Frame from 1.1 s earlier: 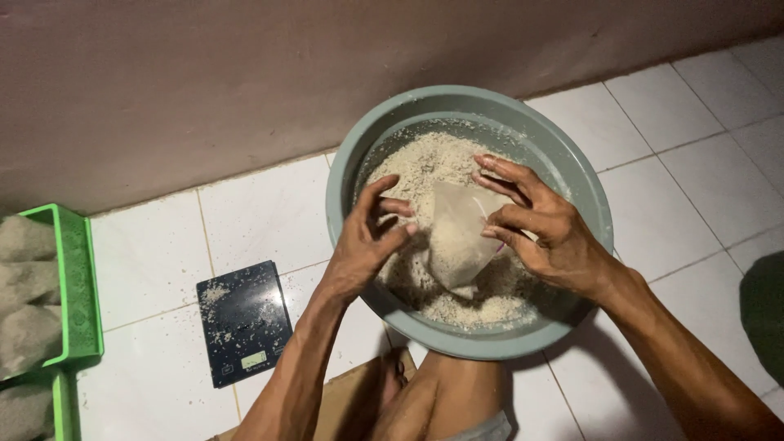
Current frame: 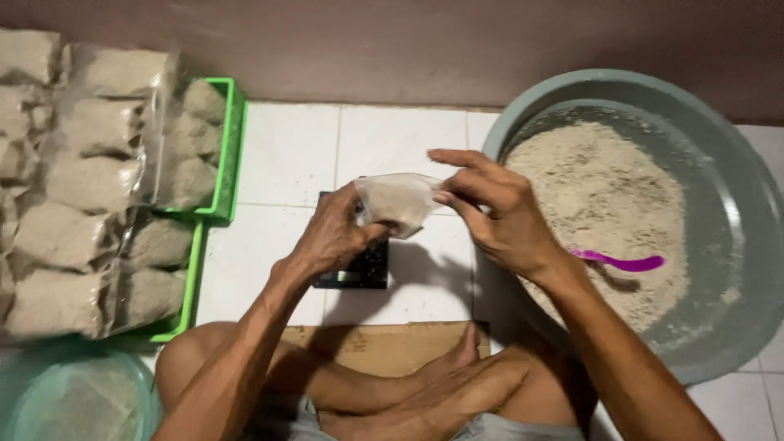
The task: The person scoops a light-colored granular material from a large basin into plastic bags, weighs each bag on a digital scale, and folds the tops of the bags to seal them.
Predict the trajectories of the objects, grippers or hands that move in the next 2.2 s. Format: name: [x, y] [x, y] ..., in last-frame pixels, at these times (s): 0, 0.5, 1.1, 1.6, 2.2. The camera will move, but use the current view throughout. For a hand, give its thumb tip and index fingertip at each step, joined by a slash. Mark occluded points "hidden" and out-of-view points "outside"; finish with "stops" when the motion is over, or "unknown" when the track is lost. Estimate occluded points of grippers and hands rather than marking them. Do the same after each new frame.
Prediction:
small clear plastic bag of granules: [397, 203] [349, 212] stops
left hand: [395, 231]/[384, 194] [349, 231]/[339, 205] [344, 239]/[328, 199] [269, 241]/[260, 230] [277, 226]/[276, 221]
right hand: [438, 191]/[441, 196] [367, 196]/[373, 207] [371, 212]/[372, 196] [522, 219]/[528, 211] [556, 247]/[560, 252]

